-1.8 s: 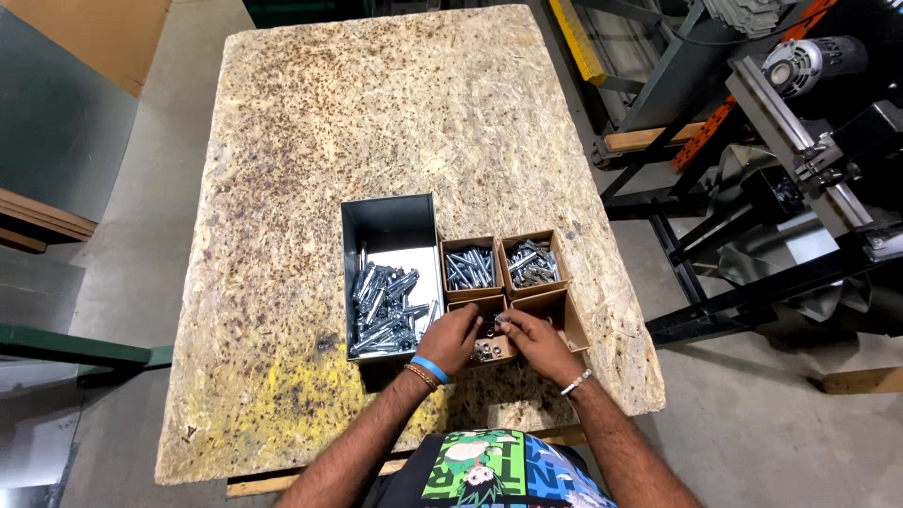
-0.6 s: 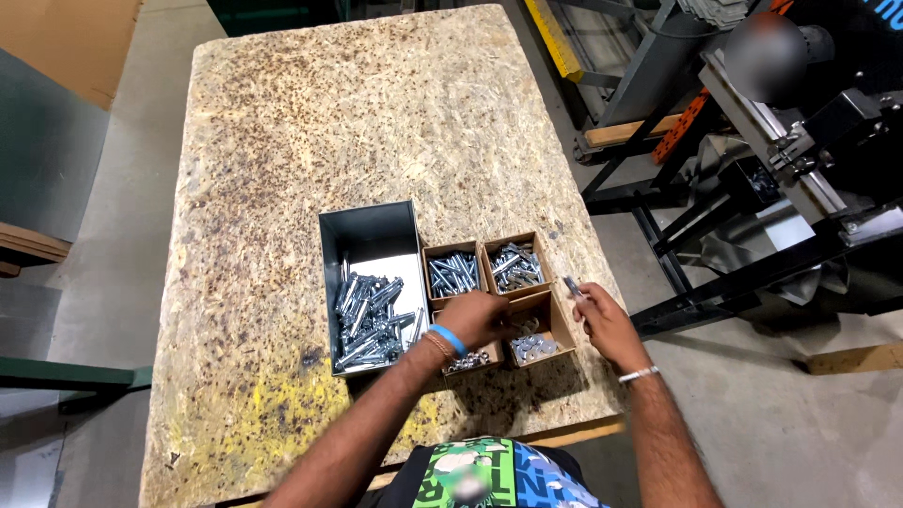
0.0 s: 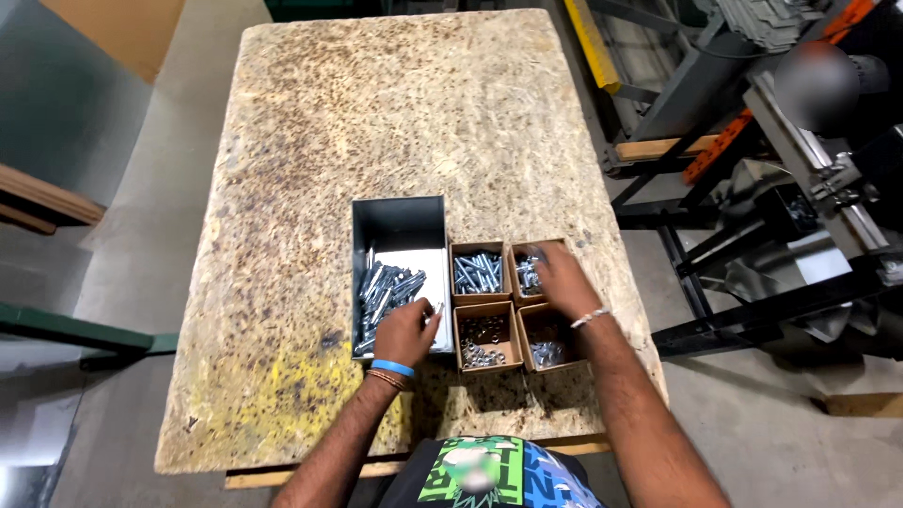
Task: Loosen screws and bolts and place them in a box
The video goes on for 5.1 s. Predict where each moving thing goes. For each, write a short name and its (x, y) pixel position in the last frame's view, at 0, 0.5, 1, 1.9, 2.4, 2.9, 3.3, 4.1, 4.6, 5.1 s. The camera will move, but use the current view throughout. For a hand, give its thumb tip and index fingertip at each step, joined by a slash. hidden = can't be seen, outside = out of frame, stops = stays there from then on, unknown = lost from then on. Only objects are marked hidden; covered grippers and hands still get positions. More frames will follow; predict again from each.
steel hex bolt: hidden hidden hidden (497, 331) (496, 325) (573, 337) (554, 288) hidden hidden hidden
left hand: (437, 317)/(429, 317) (419, 313)/(418, 308) (431, 284)/(427, 284) (493, 312)/(479, 341) (485, 314)/(469, 352) (470, 316)/(459, 343) (470, 320)/(457, 349) (418, 299)/(415, 295) (425, 289)/(414, 282) (480, 336)/(477, 338)
right hand: (535, 264)/(530, 248) (526, 301)/(518, 274) (530, 311)/(512, 315) (504, 334)/(495, 340) (504, 330)/(498, 332) (561, 338)/(567, 340) (559, 305)/(554, 291) (503, 297)/(495, 275) (503, 314)/(496, 298) (496, 323)/(484, 324)

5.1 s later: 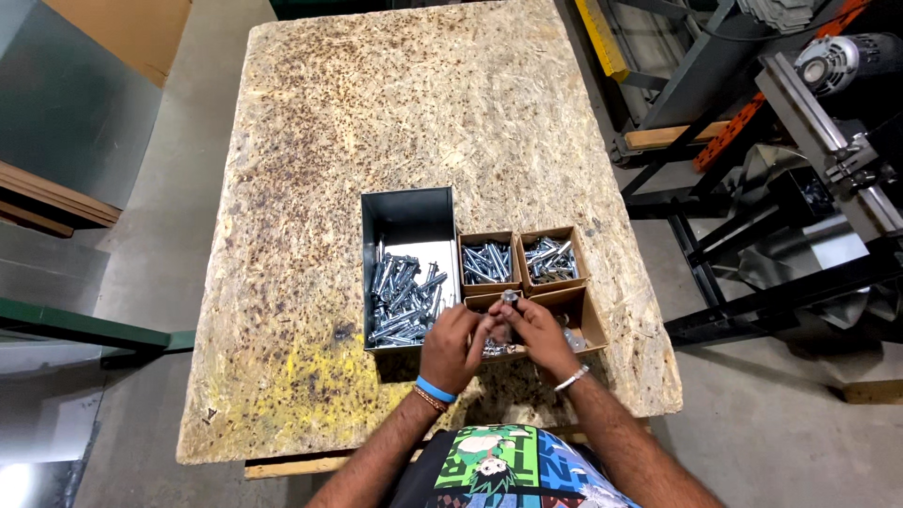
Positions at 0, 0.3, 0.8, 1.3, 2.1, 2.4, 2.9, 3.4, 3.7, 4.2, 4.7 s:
steel hex bolt: (509, 299) (513, 329) (509, 315) (510, 316) (523, 317) (572, 319) (575, 275) (547, 248) hidden hidden hidden
left hand: (488, 322)/(486, 325) (502, 334)/(502, 327) (496, 307)/(490, 348) (513, 307)/(497, 320) (504, 313)/(497, 319) (494, 328)/(486, 305) (483, 326)/(476, 313) (420, 308)/(414, 302) (427, 298)/(425, 293) (426, 279)/(420, 267) (492, 324)/(482, 318)
right hand: (505, 309)/(493, 311) (522, 326)/(503, 330) (518, 319)/(505, 321) (512, 317)/(501, 320) (531, 321)/(521, 318) (568, 320)/(567, 322) (564, 283)/(564, 274) (555, 267)/(551, 250) (511, 275)/(502, 261) (516, 296)/(513, 286) (502, 334)/(482, 318)

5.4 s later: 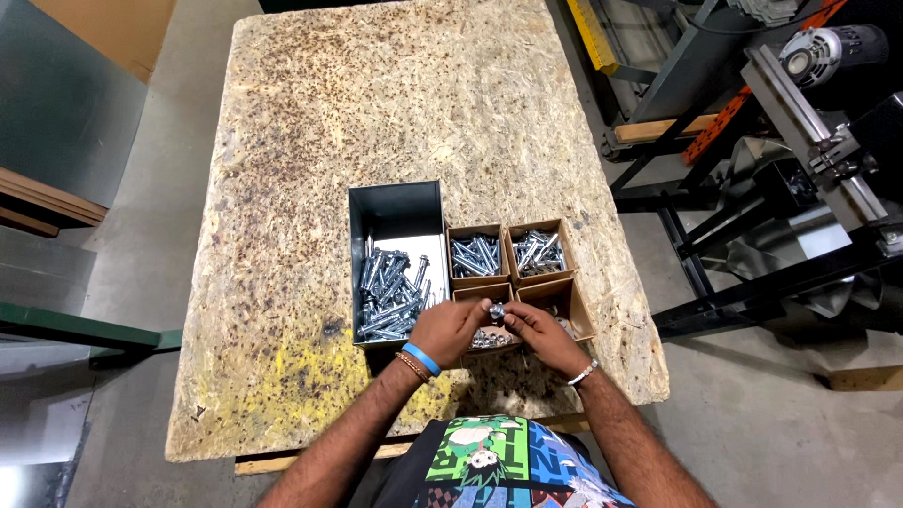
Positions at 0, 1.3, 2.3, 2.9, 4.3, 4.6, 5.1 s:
steel hex bolt: (497, 312) (501, 304) (565, 286) (559, 237) hidden hidden hidden
steel hex bolt: hidden hidden hidden hidden hidden (487, 297) (494, 326)
left hand: (489, 304)/(475, 329) (499, 301)/(490, 291) (476, 315)/(465, 313) (416, 299)/(413, 298) (430, 262)/(424, 268) (469, 282)/(467, 275) (484, 334)/(483, 326)
right hand: (507, 313)/(494, 323) (510, 308)/(496, 309) (567, 293)/(564, 292) (566, 263)/(583, 253) (507, 270)/(502, 255) (489, 284)/(474, 283) (507, 333)/(487, 329)

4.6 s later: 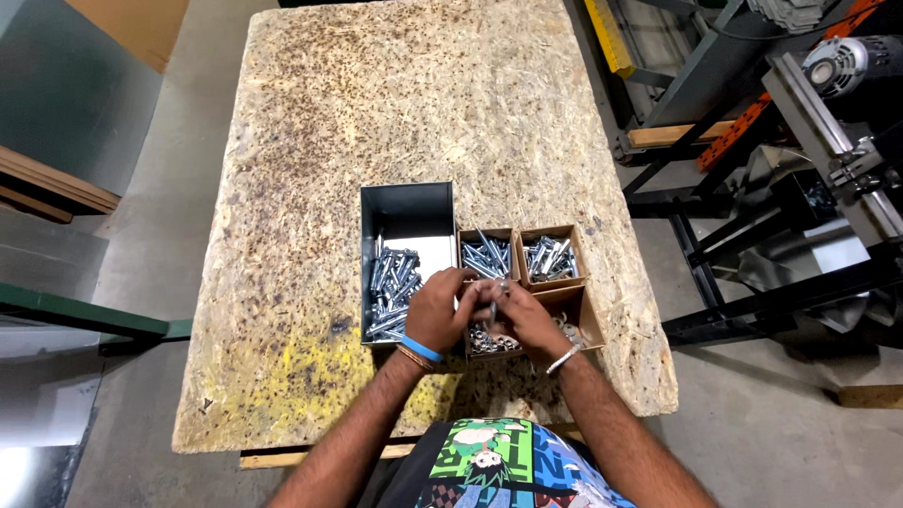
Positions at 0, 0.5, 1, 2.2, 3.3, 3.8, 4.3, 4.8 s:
steel hex bolt: (495, 302) (502, 331) (506, 319) (558, 312) hidden hidden hidden hidden
steel hex bolt: hidden hidden hidden hidden hidden hidden (486, 295) (505, 317)
left hand: (478, 286)/(476, 279) (491, 340)/(491, 332) (501, 303)/(489, 321) (491, 315)/(475, 308) (428, 299)/(428, 291) (452, 286)/(437, 276) (502, 352)/(495, 325) (504, 314)/(490, 324)
right hand: (498, 289)/(483, 287) (514, 339)/(494, 334) (509, 320)/(503, 329) (554, 314)/(555, 314) (505, 268)/(509, 231) (514, 293)/(507, 277) (489, 301)/(477, 309) (508, 315)/(493, 320)

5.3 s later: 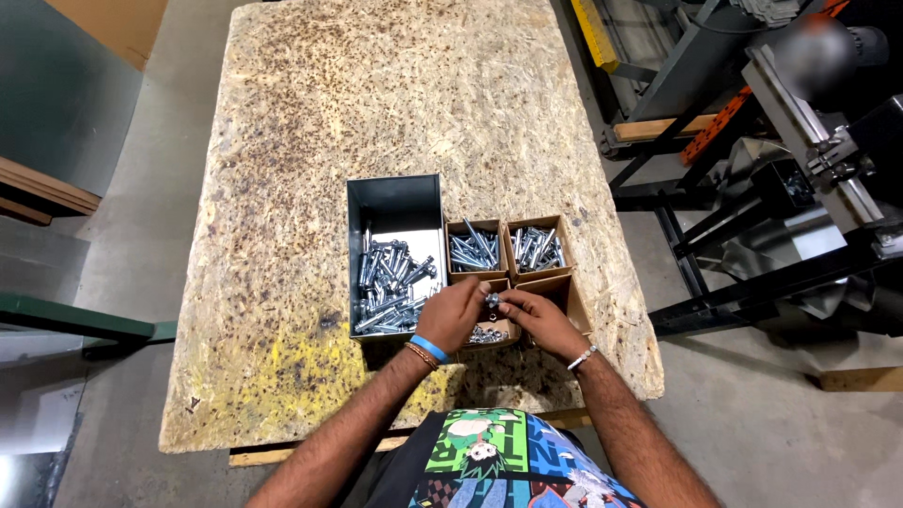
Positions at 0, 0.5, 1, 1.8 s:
steel hex bolt: (492, 301) (495, 300) (568, 310) hidden
left hand: (487, 286)/(476, 309) (493, 295)/(487, 297) (477, 305)/(462, 303) (407, 290)/(400, 291)
right hand: (504, 301)/(491, 303) (500, 303)/(489, 301) (556, 313)/(557, 303) (523, 253)/(520, 240)

